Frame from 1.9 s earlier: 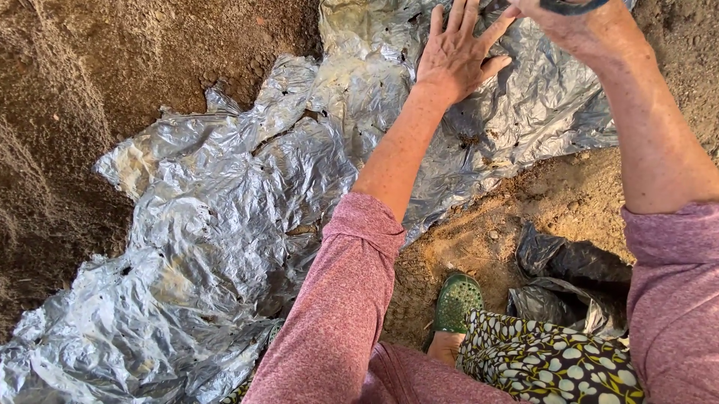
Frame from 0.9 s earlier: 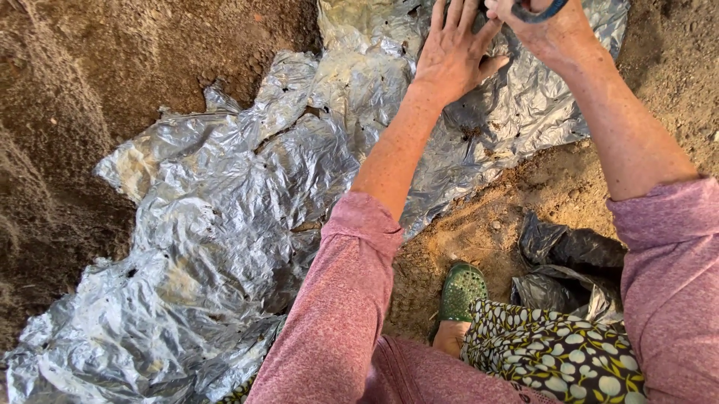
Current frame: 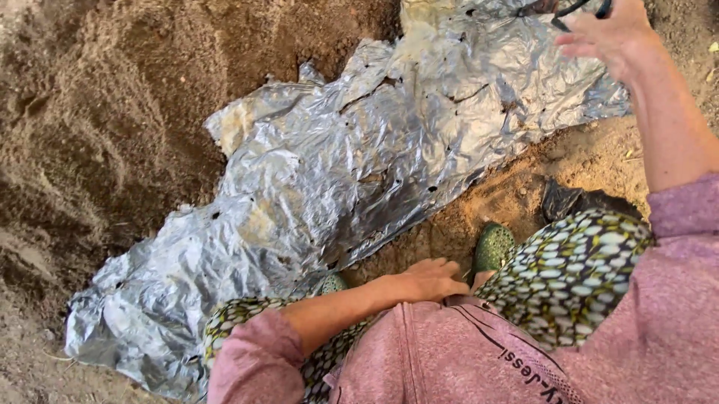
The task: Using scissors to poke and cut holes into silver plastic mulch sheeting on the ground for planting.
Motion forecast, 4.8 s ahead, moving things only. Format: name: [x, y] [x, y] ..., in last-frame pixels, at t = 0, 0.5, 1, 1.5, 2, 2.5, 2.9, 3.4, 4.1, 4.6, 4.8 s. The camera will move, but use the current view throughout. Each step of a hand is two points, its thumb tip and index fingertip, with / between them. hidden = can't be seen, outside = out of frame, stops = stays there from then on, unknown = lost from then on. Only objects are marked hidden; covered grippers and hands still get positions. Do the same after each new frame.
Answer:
large metal scissors with dark blue loop handles: [576, 11] [563, 16] [548, 12] outside outside outside outside outside outside stops
left hand: [470, 294]/[459, 293] [425, 286]/[424, 289] [366, 309]/[392, 304] [415, 129]/[411, 131] [519, 63]/[527, 30] [534, 56]/[535, 9] stops
right hand: [566, 24]/outside outside/[588, 11] [603, 34]/outside [552, 35]/outside [537, 7]/outside outside outside outside outside outside outside

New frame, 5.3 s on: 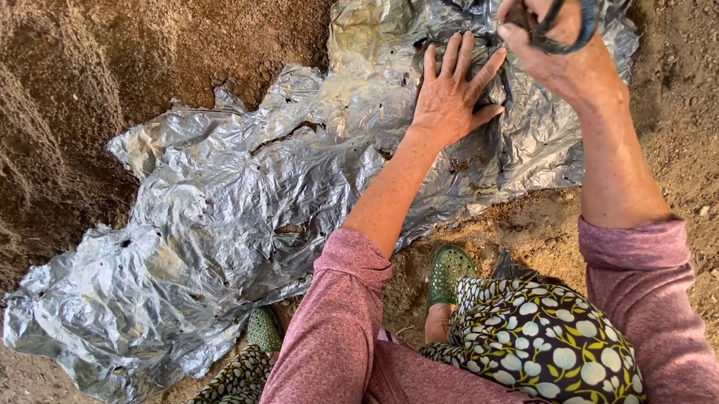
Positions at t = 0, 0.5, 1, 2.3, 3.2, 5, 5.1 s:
large metal scissors with dark blue loop handles: [536, 24] [539, 26] [513, 37] [653, 89] [603, 132] [594, 134] [592, 133]
left hand: [503, 106]/[502, 52] [505, 106]/[502, 54] [502, 107]/[498, 50] [504, 112]/[505, 52] [524, 145]/[529, 83] [535, 149]/[549, 97] [535, 146]/[549, 97]
right hand: [507, 20]/[508, 19] [509, 18]/[506, 15] [487, 54]/[481, 30] [610, 73]/[617, 74] [564, 124]/[567, 121] [551, 131]/[564, 121] [550, 128]/[564, 121]

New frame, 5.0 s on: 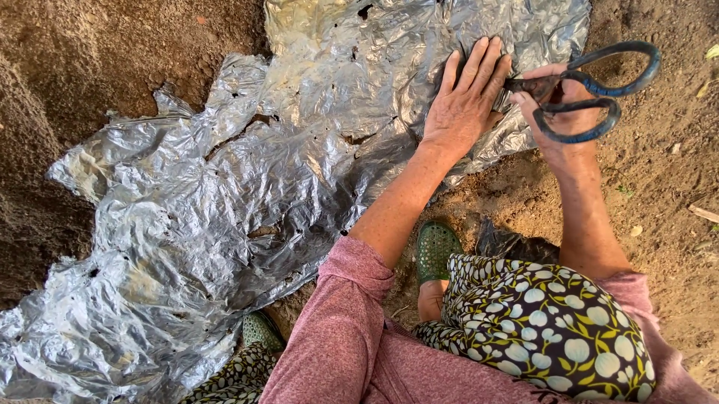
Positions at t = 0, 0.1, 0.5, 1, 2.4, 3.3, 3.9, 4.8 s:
large metal scissors with dark blue loop handles: [559, 90] [557, 89] [552, 96] [581, 83] [639, 77] [559, 88] [570, 89] [584, 86]
left hand: [503, 113]/[510, 56] [503, 110]/[510, 57] [490, 103]/[510, 56] [500, 116]/[509, 56] stops
right hand: [516, 93]/[527, 80] [515, 89]/[527, 80] [519, 92]/[523, 85] [542, 89]/[539, 80] [594, 73]/[619, 63] [521, 85]/[537, 74] [532, 82]/[552, 72] [547, 83]/[556, 79]

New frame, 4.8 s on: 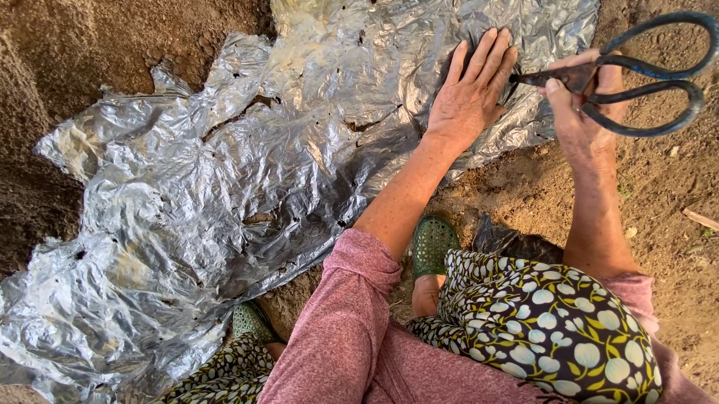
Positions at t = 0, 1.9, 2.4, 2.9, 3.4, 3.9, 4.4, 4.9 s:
large metal scissors with dark blue loop handles: [593, 79] hidden hidden hidden [162, 175] [169, 187] [170, 181] [183, 184]
left hand: [507, 109]/[517, 47] [362, 345]/[355, 343] [208, 300]/[203, 316] [160, 219]/[154, 223] [269, 192]/[230, 167] stops

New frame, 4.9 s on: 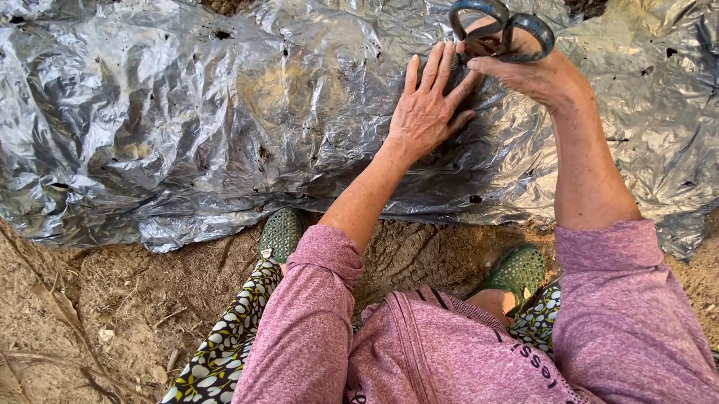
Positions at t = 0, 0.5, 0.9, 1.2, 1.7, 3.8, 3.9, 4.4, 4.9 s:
large metal scissors with dark blue loop handles: [494, 37] [490, 28] [483, 29] [497, 35] [505, 29] hidden hidden hidden [494, 15]
left hand: [475, 109]/[478, 63] [472, 109]/[477, 63] [474, 109]/[478, 63] [473, 108]/[479, 62] [474, 108]/[479, 63] [475, 107]/[478, 62] [476, 107]/[479, 64] [437, 63]/[419, 30] [363, 61]/[338, 32]
right hand: [478, 68]/[465, 35] [455, 50]/[466, 36] [458, 42]/[477, 28] [470, 55]/[463, 38] [480, 41]/[475, 32] unknown

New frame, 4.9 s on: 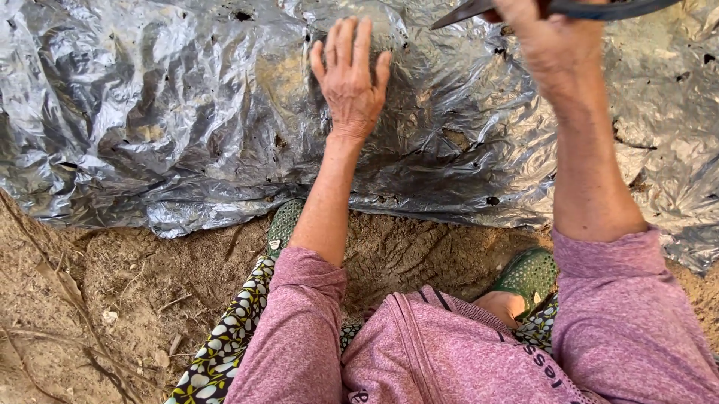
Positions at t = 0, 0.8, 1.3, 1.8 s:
large metal scissors with dark blue loop handles: [537, 7] [442, 14] [433, 23] [433, 23]
left hand: [387, 51]/[363, 18] [429, 97]/[422, 53] stops
right hand: outside [408, 27]/outside [408, 40]/[399, 27] [404, 39]/[405, 27]

